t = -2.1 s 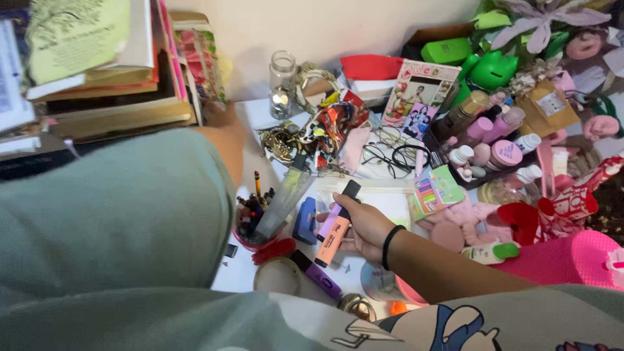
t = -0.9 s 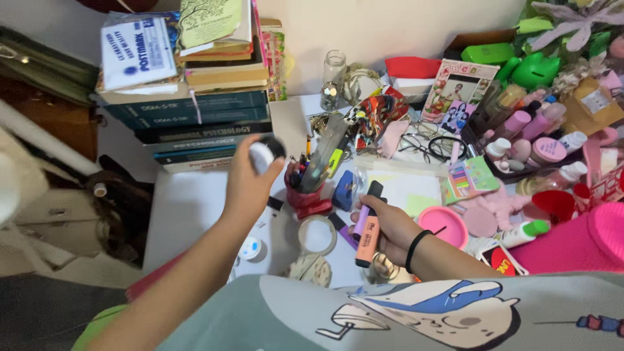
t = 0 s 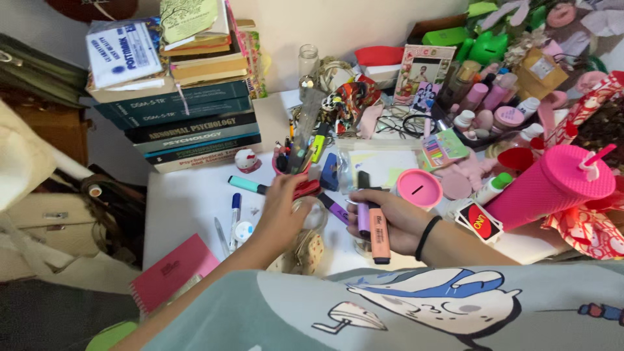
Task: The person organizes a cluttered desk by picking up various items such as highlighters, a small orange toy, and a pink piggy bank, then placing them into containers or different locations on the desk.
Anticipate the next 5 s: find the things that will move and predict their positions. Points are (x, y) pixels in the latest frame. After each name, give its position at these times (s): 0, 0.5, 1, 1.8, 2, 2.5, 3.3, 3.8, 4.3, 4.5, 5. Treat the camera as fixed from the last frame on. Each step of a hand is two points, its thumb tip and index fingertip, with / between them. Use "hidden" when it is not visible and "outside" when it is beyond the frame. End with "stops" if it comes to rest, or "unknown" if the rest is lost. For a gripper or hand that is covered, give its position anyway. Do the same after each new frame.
peach highlighter: (378, 227) (353, 247) (346, 259) (380, 226) (405, 214) (390, 212) (349, 216) (352, 214) (348, 201) (337, 200) (326, 216)
lavender highlighter: (364, 208) (325, 231) (334, 257) (370, 226) (395, 213) (381, 211) (339, 215) (342, 212) (339, 199) (328, 198) (316, 215)
dark purple highlighter: (334, 208) (334, 208) (334, 208) (334, 208) (346, 210) (340, 184) (329, 214) (332, 208) (331, 197) (320, 196) (307, 214)
mint green highlighter: (248, 185) (248, 185) (248, 185) (248, 185) (248, 185) (248, 185) (248, 185) (248, 181) (247, 163) (266, 170) (293, 195)
left hand: (311, 203)/(302, 178) (307, 202)/(309, 188) (341, 225)/(339, 218) (342, 189)/(342, 186) (333, 209)/(349, 202) (343, 195)/(340, 180) (320, 247)/(323, 232) (249, 197)/(257, 180) (248, 172)/(242, 158) (264, 179)/(266, 176) (304, 198)/(312, 202)
right hand: (356, 194)/(352, 202) (335, 207)/(316, 218) (344, 197)/(319, 222) (370, 212)/(360, 223) (398, 199)/(384, 208) (384, 193)/(371, 208) (342, 197)/(331, 206) (340, 197)/(332, 205) (338, 188)/(332, 196) (324, 187)/(319, 195) (314, 208)/(308, 210)

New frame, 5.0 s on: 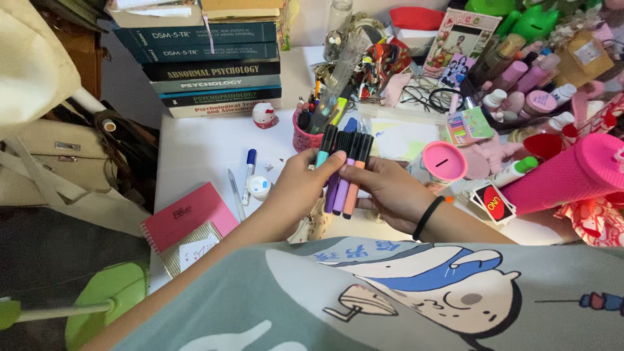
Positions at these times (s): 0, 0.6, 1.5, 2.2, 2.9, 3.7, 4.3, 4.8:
peach highlighter: (357, 177) (367, 189) (381, 193) (378, 198) (374, 203) (367, 213) (404, 179) (398, 201)
lavender highlighter: (346, 175) (354, 187) (362, 191) (358, 189) (351, 179) (354, 216) (393, 205) (386, 201)
dark purple highlighter: (335, 175) (344, 199) (342, 187) (319, 185) (334, 192) (342, 195) (363, 216) (382, 189)
mint green highlighter: (324, 153) (322, 158) (341, 182) (333, 178) (334, 173) (339, 177) (379, 183) (374, 184)
left hand: (340, 154)/(343, 161) (337, 158)/(346, 176) (345, 169)/(359, 175) (341, 180)/(352, 179) (359, 178)/(366, 180) (358, 191)/(359, 195) (368, 199)/(325, 147) (368, 188)/(358, 153)
right hand: (346, 168)/(337, 171) (354, 176)/(347, 183) (370, 179)/(360, 180) (367, 180)/(361, 181) (352, 199)/(345, 177) (362, 170)/(343, 178) (375, 172)/(371, 176) (375, 166)/(370, 171)

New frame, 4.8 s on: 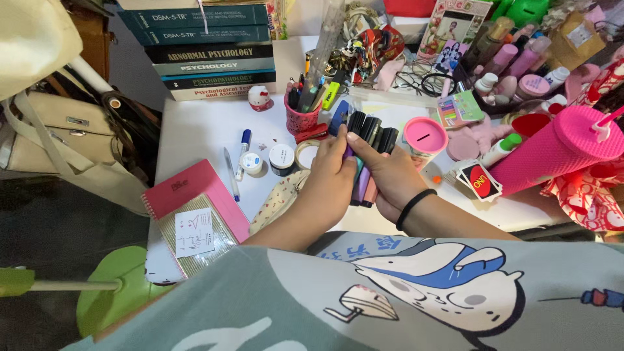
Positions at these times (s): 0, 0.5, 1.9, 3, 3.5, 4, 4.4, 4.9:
peach highlighter: (378, 171) (397, 159) (461, 103) (385, 170) (391, 191) (436, 163) (432, 153) (424, 114)
lavender highlighter: (367, 171) (384, 155) (451, 101) (371, 169) (378, 191) (425, 166) (421, 156) (412, 119)
dark purple highlighter: (350, 144) (367, 134) (436, 85) (354, 150) (361, 171) (403, 165) (403, 157) (391, 110)
mint green highlighter: (359, 159) (375, 146) (442, 94) (361, 160) (368, 184) (415, 168) (412, 157) (401, 113)
neon yellow highlighter: (331, 93) (331, 93) (384, 76) (346, 131) (351, 164) (399, 161) (396, 156) (387, 104)
left hand: (350, 159)/(343, 127) (370, 148)/(364, 122) (382, 90)/(366, 101) (350, 152)/(344, 129) (361, 185)/(345, 163) (409, 121)/(391, 101) (403, 106)/(376, 109) (426, 128)/(413, 131)
right hand: (356, 137)/(353, 144) (379, 128)/(372, 128) (449, 68)/(433, 78) (362, 137)/(352, 139) (361, 165)/(354, 174) (402, 152)/(387, 152) (402, 135)/(386, 144) (396, 98)/(383, 112)

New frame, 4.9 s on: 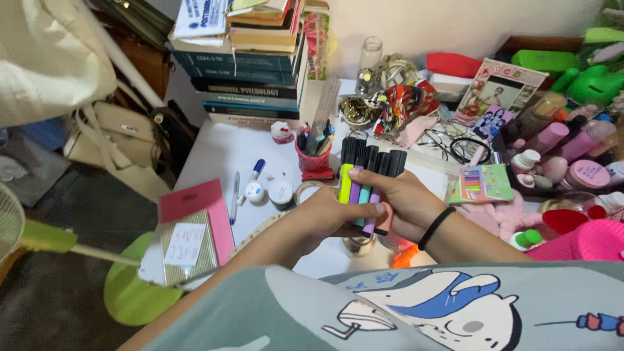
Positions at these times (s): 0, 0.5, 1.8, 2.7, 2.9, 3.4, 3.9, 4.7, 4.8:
peach highlighter: (389, 193) (386, 165) hidden (420, 153) (418, 151) (414, 151) (414, 172) hidden hidden
lavender highlighter: (375, 195) (369, 178) hidden (418, 150) (416, 147) (411, 148) (410, 169) hidden hidden
dark purple highlighter: (356, 182) (350, 168) (418, 163) (420, 142) (417, 141) (413, 141) (411, 160) (378, 213) (376, 216)
mint green highlighter: (366, 187) (360, 173) hidden (418, 147) (416, 145) (411, 145) (410, 165) hidden hidden
neon yellow highlighter: (345, 178) (339, 162) (421, 151) (426, 129) (423, 126) (421, 126) (417, 145) (380, 189) (377, 194)
tall clear glass jar: (369, 66) (369, 66) (369, 66) (362, 72) (360, 73) (339, 58) (333, 48) (316, 226) (315, 225)
left hand: (381, 211)/(377, 207) (371, 203)/(370, 198) (391, 96)/(393, 87) (348, 77)/(363, 55) (356, 73)/(359, 61) (341, 54)/(333, 54) (326, 35)/(321, 49) (309, 242)/(311, 237) (312, 239)/(315, 230)
right hand: (360, 172)/(351, 181) (344, 163)/(356, 152) (412, 143)/(413, 146) (423, 121)/(413, 133) (423, 120)/(411, 129) (418, 119)/(408, 131) (415, 136)/(402, 145) (376, 182)/(369, 185) (376, 189)/(367, 191)

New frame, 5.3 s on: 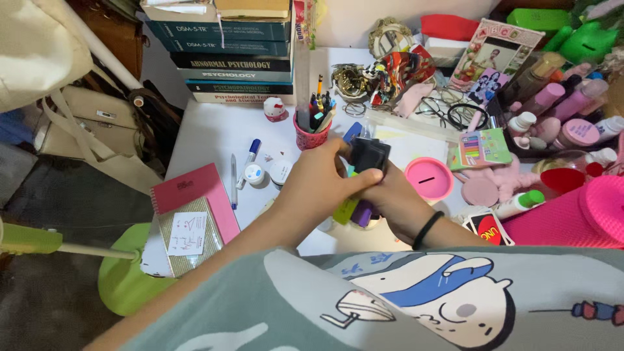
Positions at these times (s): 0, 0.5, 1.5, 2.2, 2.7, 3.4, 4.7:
peach highlighter: hidden hidden (380, 154) (390, 159) (384, 168) (370, 171) (351, 185)
lavender highlighter: hidden (378, 148) (372, 168) (379, 168) (374, 179) (357, 181) (330, 170)
dark purple highlighter: (367, 193) (402, 171) (387, 180) (394, 185) (392, 193) (387, 192) (371, 187)
mint green highlighter: hidden (385, 161) (339, 174) (334, 190) (335, 193) (338, 202) (338, 202)
neon yellow highlighter: (352, 190) (322, 160) (330, 201) stops
left hand: (375, 177)/(350, 164) (322, 145)/(319, 140) (336, 164)/(334, 157) (333, 223)/(360, 179) (334, 202)/(335, 185) (339, 153)/(343, 141) (335, 171)/(342, 150)
right hand: (353, 190)/(353, 162) (377, 160)/(374, 161) (362, 173)/(363, 159) (371, 178)/(373, 173) (368, 187)/(367, 186) (368, 177)/(355, 183) (346, 216)/(348, 183)

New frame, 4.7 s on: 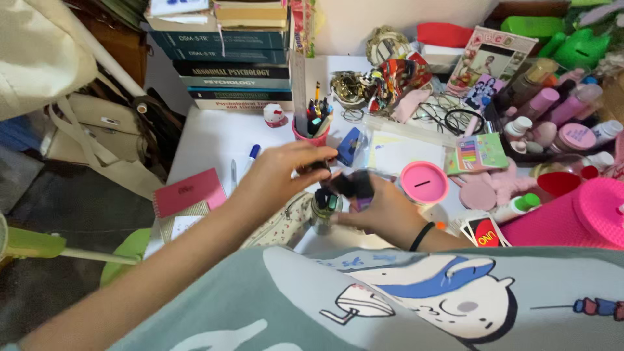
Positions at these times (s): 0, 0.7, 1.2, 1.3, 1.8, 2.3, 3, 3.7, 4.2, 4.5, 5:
peach highlighter: (344, 189) (352, 186) (398, 198) (391, 202) (375, 202) (373, 200) (368, 196) (376, 196) (374, 196) stops
lavender highlighter: (322, 174) (320, 156) (362, 180) (364, 184) (364, 186) (362, 196) (360, 193) (361, 197) stops
dark purple highlighter: (364, 191) (363, 192) (424, 199) (416, 199) (390, 203) (399, 210) (378, 205) (380, 209) (366, 209) stops
tall clear glass jar: (325, 214) (325, 214) (325, 214) (325, 214) (325, 214) (325, 214) (325, 214) (325, 214) (325, 214) (325, 214) (310, 210)
left hand: (327, 175)/(333, 154) (298, 145)/(303, 131) (375, 190)/(364, 177) (376, 193)/(365, 182) (369, 194)/(374, 176) (378, 195)/(381, 183) (372, 188)/(381, 179) (370, 186)/(384, 180) (366, 180)/(375, 167) (289, 196)/(299, 174) (330, 235)/(324, 203)
right hand: (339, 219)/(341, 187) (338, 201)/(343, 180) (399, 193)/(406, 202) (391, 198)/(402, 209) (376, 207)/(389, 206) (380, 214)/(389, 216) (368, 212)/(376, 198) (369, 214)/(386, 210) (374, 214)/(383, 203) (369, 238)/(389, 205) (359, 228)/(369, 203)

